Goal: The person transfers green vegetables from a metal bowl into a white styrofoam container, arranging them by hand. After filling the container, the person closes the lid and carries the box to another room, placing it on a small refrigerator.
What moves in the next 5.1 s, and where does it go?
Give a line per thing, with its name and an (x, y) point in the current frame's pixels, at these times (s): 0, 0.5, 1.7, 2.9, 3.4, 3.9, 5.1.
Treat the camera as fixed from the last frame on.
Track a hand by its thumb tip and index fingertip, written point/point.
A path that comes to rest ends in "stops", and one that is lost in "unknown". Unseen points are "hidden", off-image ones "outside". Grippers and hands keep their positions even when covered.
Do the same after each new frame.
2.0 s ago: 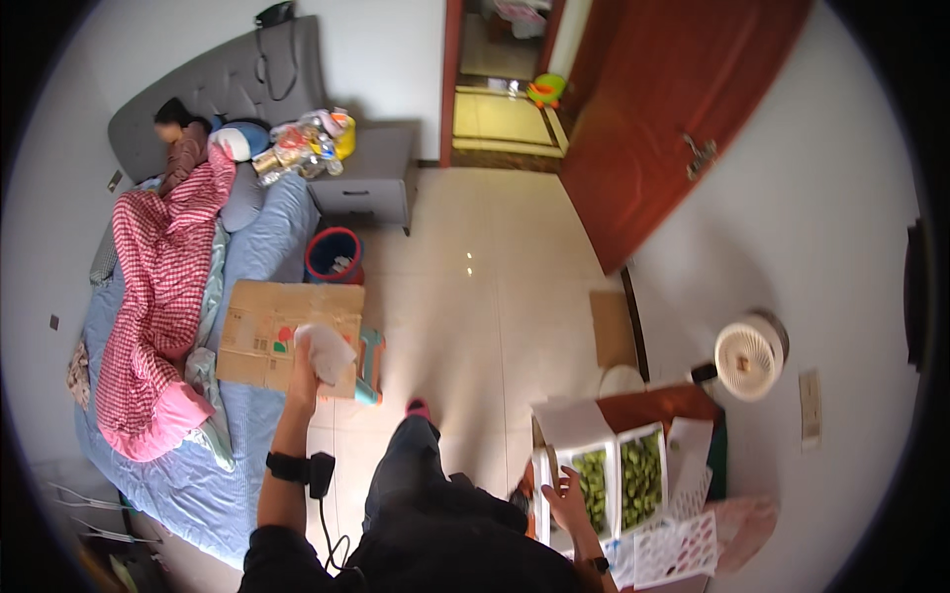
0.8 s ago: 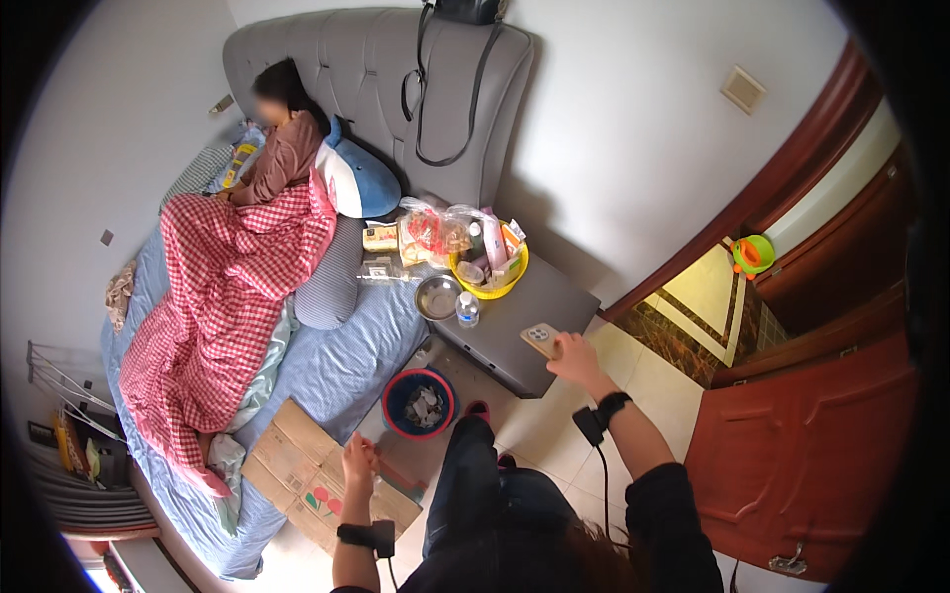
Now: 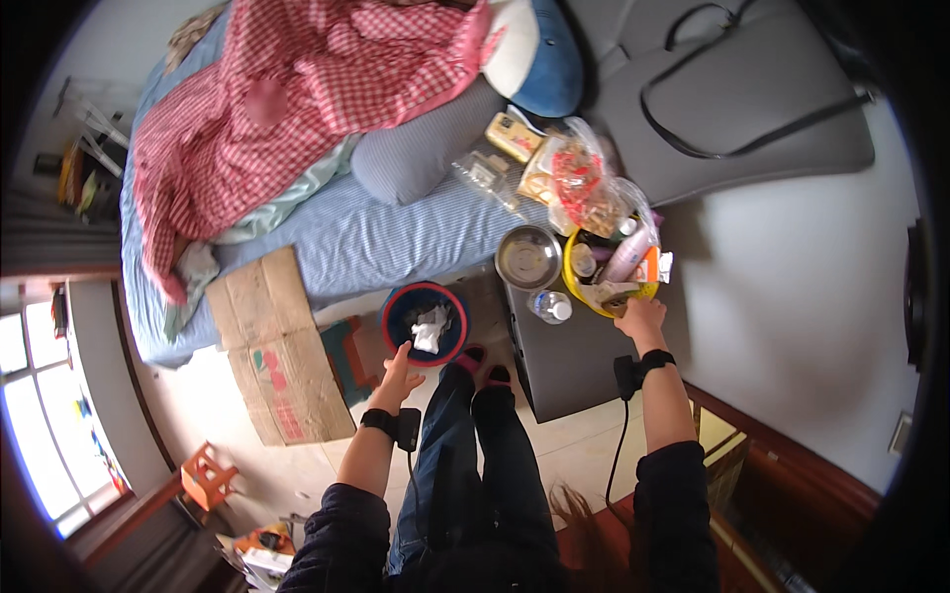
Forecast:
left hand: (420, 360)/(405, 347) (311, 479)/(319, 469) outside/(336, 592) (296, 559)/(298, 565) (306, 576)/(310, 577) (295, 569)/(304, 579) (305, 569)/(308, 585)
right hand: (618, 321)/(631, 307) (567, 349)/(573, 339) (214, 527)/(214, 527) (271, 554)/(274, 558) (276, 569)/(275, 571) (277, 571)/(277, 571) (268, 558)/(274, 561)

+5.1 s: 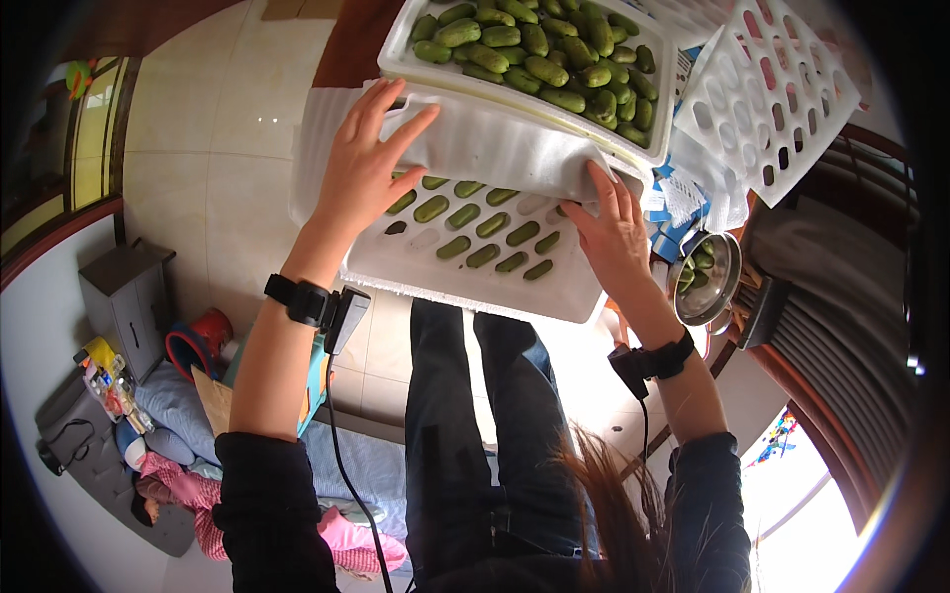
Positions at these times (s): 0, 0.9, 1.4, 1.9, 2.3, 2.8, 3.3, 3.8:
thin white foam sheet: (497, 148) (503, 152) (506, 154) (503, 161) (468, 157) (462, 157) stops
small green oval vegetable: hidden (539, 264) (546, 265) (618, 280) hidden hidden hidden hidden
small green oval vegetable: (650, 272) (650, 272) (650, 272) (650, 272) (650, 272) (632, 267) (645, 283) (677, 263)
right hand: (584, 226)/(571, 210) (552, 277)/(546, 255) (558, 267)/(541, 260) (625, 292)/(625, 279) (684, 302)/(692, 299) (615, 266)/(632, 259) (651, 291)/(641, 273) (614, 228)/(625, 218)

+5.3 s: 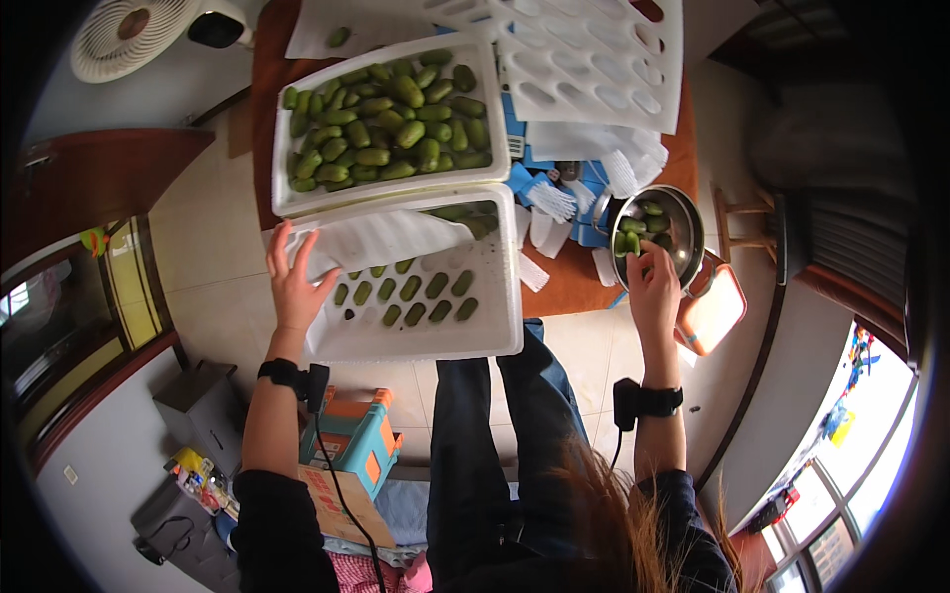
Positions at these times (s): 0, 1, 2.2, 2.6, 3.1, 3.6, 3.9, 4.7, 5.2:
thin white foam sheet: (386, 239) (388, 257) (336, 283) (381, 277) (426, 191) (269, 70) stops
small green oval vegetable: hidden hidden hidden hidden (356, 290) (339, 304) (364, 311) hidden hidden
left hand: (332, 269)/(315, 232) (345, 286)/(340, 282) (337, 300)/(334, 275) (381, 271)/(394, 259) (351, 298)/(366, 270) (331, 307)/(349, 290) (368, 320)/(368, 303) (402, 322)/(404, 296) (387, 272)/(383, 251)
right hand: (630, 257)/(639, 249) (449, 285)/(470, 259) (488, 312)/(488, 289) (417, 332)/(405, 281) (454, 229)/(456, 208) (420, 120)/(441, 87) (446, 271)/(449, 233) (426, 258)/(415, 224) (446, 290)/(445, 268)

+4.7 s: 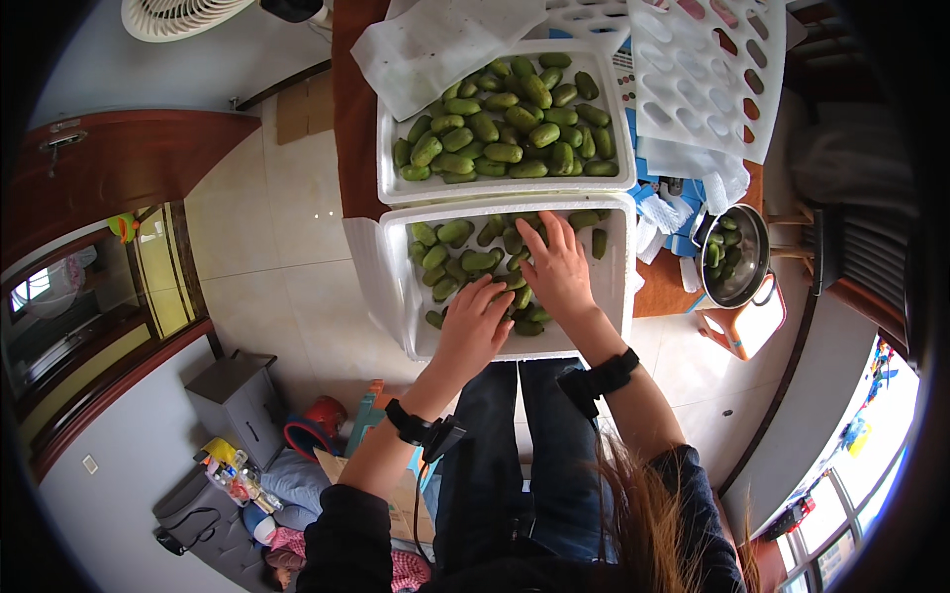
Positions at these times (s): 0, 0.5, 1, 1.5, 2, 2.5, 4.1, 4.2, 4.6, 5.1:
left hand: (506, 321)/(511, 294) (490, 269)/(489, 248) (492, 276)/(489, 248) (491, 278)/(485, 244) (501, 309)/(492, 276) (498, 305)/(491, 277) (473, 267)/(455, 230) (479, 265)/(467, 232) (489, 311)/(486, 287) (477, 289)/(451, 264)
right hand: (533, 258)/(527, 223) (551, 290)/(553, 269) (534, 265)/(539, 246) (545, 275)/(566, 233) (544, 293)/(544, 258) (544, 269)/(558, 258) (506, 247)/(512, 226) (496, 247)/(502, 228) (553, 300)/(551, 284) (579, 249)/(604, 214)

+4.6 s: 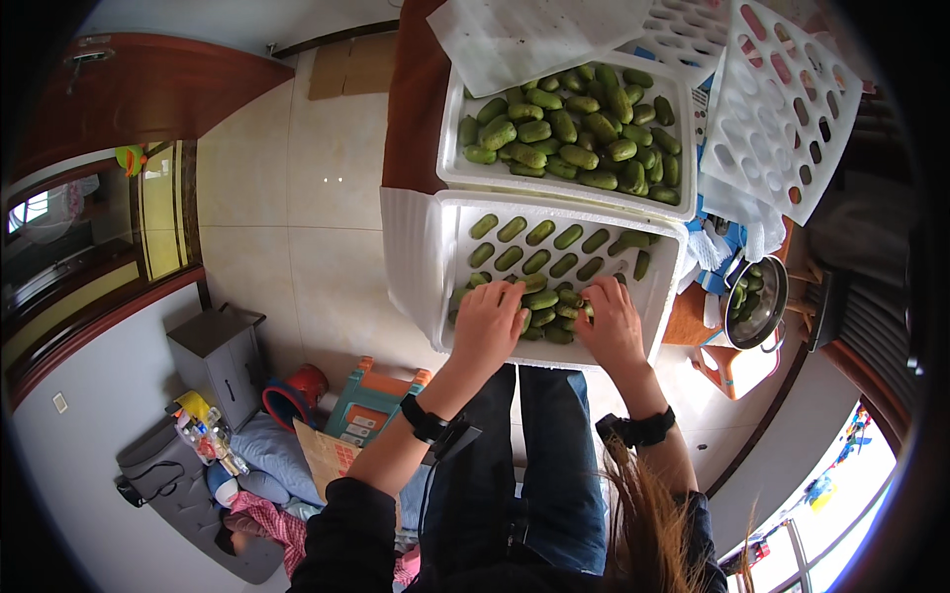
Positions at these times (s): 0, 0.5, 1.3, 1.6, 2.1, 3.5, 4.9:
left hand: (521, 311)/(522, 286) (510, 286)/(489, 256) (596, 271)/(600, 243) (614, 255)/(606, 226) (617, 256)/(616, 236) (638, 249)/(632, 226) (564, 168)/(570, 146)
right hand: (585, 312)/(587, 295) (619, 266)/(650, 237) (642, 279)/(633, 267) (626, 280)/(620, 287) (636, 260)/(629, 258) (626, 320)/(652, 294) (635, 262)/(653, 240)

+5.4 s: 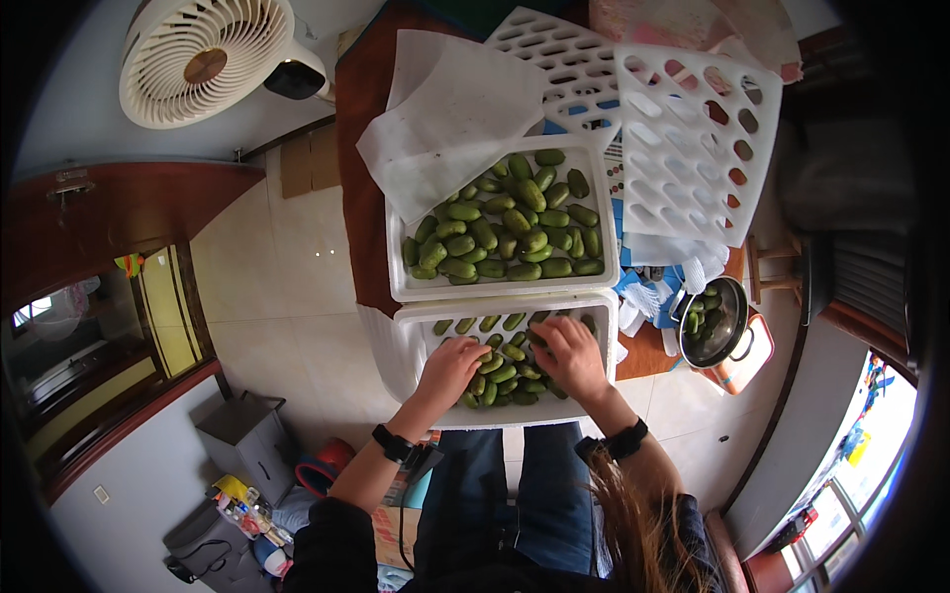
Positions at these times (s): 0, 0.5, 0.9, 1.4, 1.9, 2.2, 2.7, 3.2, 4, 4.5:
small green oval vegetable: hidden hidden (502, 226) (503, 340) hidden hidden hidden hidden hidden hidden
small green oval vegetable: hidden hidden hidden hidden hidden (467, 332) (455, 352) (452, 335) (472, 325) hidden
small green oval vegetable: hidden hidden hidden hidden hidden hidden (557, 305) (559, 339) (690, 336) (703, 311)
left hand: (482, 362)/(489, 347) (474, 274)/(466, 232) (473, 264)/(471, 241) (459, 257)/(449, 237) (485, 352)/(480, 328) (475, 338)/(464, 314) (447, 333)/(468, 334) (461, 344)/(454, 325) (459, 341)/(464, 322) (481, 318)/(483, 302)
right hand: (538, 343)/(538, 324) (512, 240)/(518, 207) (506, 239)/(497, 214) (500, 346)/(502, 327) (548, 324)/(547, 311) (544, 253)/(530, 240) (559, 320)/(565, 292) (567, 344)/(561, 328) (689, 340)/(697, 330) (693, 314)/(710, 305)

